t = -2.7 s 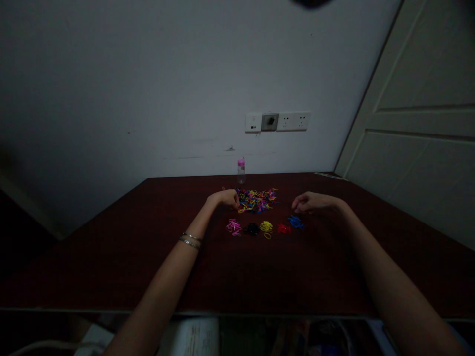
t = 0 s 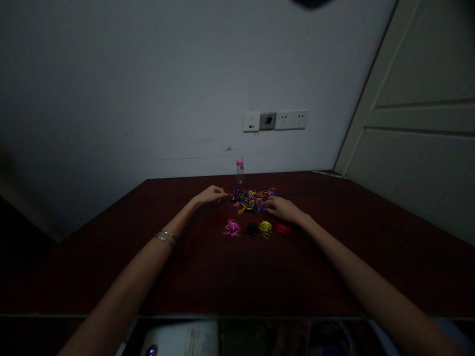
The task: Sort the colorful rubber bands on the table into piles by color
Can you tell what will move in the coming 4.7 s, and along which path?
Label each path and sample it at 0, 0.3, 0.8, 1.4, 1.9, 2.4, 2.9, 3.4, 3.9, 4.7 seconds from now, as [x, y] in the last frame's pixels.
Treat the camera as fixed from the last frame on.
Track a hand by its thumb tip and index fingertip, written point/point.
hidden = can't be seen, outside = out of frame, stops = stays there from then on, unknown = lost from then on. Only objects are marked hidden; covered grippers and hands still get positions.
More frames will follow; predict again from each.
pink rubber band: hidden [264, 205] [267, 201] [248, 208] [236, 226] hidden hidden hidden hidden hidden
blue rubber band: hidden hidden hidden hidden hidden hidden hidden [230, 206] [228, 206] [293, 217]
left hand: [228, 195]/[225, 201] [217, 184]/[219, 189] [214, 187]/[217, 193] [216, 188]/[218, 194] [219, 190]/[221, 195] unknown
right hand: [266, 209]/[262, 207] [266, 207]/[265, 207] [269, 200]/[268, 202] [251, 208]/[249, 210] [238, 228]/[233, 227] [276, 196]/[272, 195] [284, 197]/[281, 197] [286, 197]/[283, 197] stops

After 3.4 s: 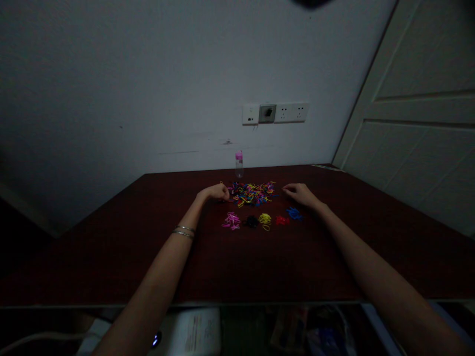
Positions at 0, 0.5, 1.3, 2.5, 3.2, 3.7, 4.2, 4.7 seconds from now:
blue rubber band: [229, 200] [228, 199] [291, 210] hidden hidden hidden hidden hidden
blue rubber band: hidden hidden hidden [275, 193] [289, 206] hidden hidden hidden
left hand: [226, 200]/[227, 201] [225, 199]/[226, 200] [285, 209]/[289, 211] [217, 182]/[218, 184] [218, 184]/[220, 185] [228, 194]/[228, 195] [226, 198]/[227, 198] [230, 195]/[232, 198]
right hand: [285, 191]/[282, 191] [286, 191]/[282, 191] [288, 190]/[284, 189] [279, 195]/[272, 192] [295, 202]/[288, 202] [294, 195]/[290, 195] stops

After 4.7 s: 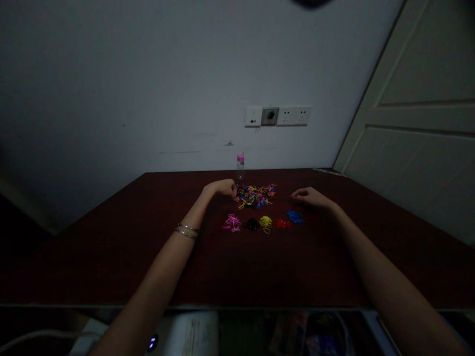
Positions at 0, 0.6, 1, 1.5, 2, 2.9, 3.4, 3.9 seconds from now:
red rubber band: [236, 200] [283, 223] hidden hidden hidden hidden hidden hidden
left hand: [231, 197]/[233, 199] [278, 226]/[281, 225] [256, 191]/[259, 190] [224, 186]/[225, 186] [224, 188]/[226, 187] [239, 202]/[241, 203] stops
right hand: [294, 199]/[291, 199] [294, 200]/[291, 199] [291, 197]/[288, 196] [272, 204]/[269, 202] [275, 199]/[270, 197] [276, 202]/[271, 202] [279, 201]/[275, 200] [281, 201]/[275, 200]

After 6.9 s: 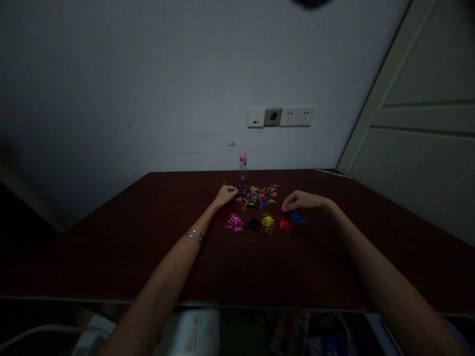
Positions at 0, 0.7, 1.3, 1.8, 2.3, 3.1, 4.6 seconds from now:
yellow rubber band: hidden hidden hidden [238, 196] [266, 216] hidden hidden
left hand: [238, 192]/[239, 195] [238, 200]/[235, 201] [237, 200]/[235, 201] [235, 198]/[236, 198] [262, 217]/[265, 219] [265, 209]/[266, 210] [239, 202]/[236, 202]
right hand: [285, 211]/[283, 212] [286, 198]/[285, 200] [286, 198]/[285, 200] [287, 200]/[286, 200] [285, 201]/[283, 201] [280, 203]/[279, 204] [293, 201]/[292, 203]

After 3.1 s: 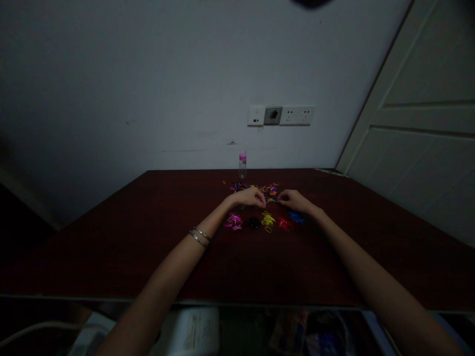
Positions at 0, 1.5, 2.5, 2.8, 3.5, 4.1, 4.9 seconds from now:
blue rubber band: hidden [238, 198] [271, 200] [296, 213] hidden hidden hidden
left hand: [264, 208]/[265, 209] [238, 201]/[235, 201] [269, 200]/[270, 201] [294, 212]/[296, 213] [231, 185]/[234, 185] [227, 186]/[230, 186] [227, 187]/[229, 186]
right hand: [279, 203]/[278, 203] [292, 200]/[291, 202] [294, 199]/[291, 199] [296, 196]/[292, 197] [287, 199]/[282, 198] [277, 201]/[276, 202] [282, 205]/[282, 207]

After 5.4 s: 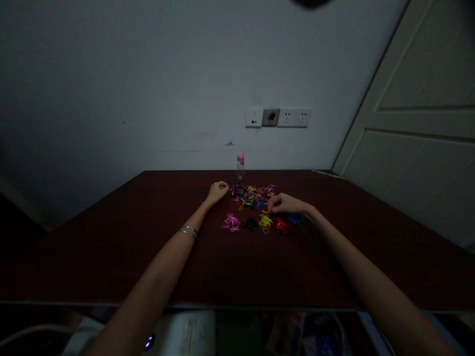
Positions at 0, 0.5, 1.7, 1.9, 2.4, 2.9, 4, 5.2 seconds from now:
yellow rubber band: hidden [240, 203] [265, 217] hidden hidden hidden hidden hidden
yellow rubber band: hidden hidden hidden [269, 203] [270, 203] [271, 202] [264, 213] hidden
black rubber band: hidden hidden hidden hidden hidden hidden [242, 193] [249, 210]
left hand: [227, 188]/[229, 188] [237, 202]/[237, 201] [263, 215]/[265, 217] [258, 197]/[259, 199] [234, 189]/[235, 192] [234, 191]/[235, 193] [240, 191]/[239, 194] [247, 210]/[249, 211]
right hand: [272, 212]/[270, 214] [275, 202]/[275, 204] [277, 202]/[274, 202] [275, 203]/[271, 202] [274, 204]/[270, 203] [276, 204]/[271, 203] [271, 213]/[264, 211] [272, 203]/[270, 204]

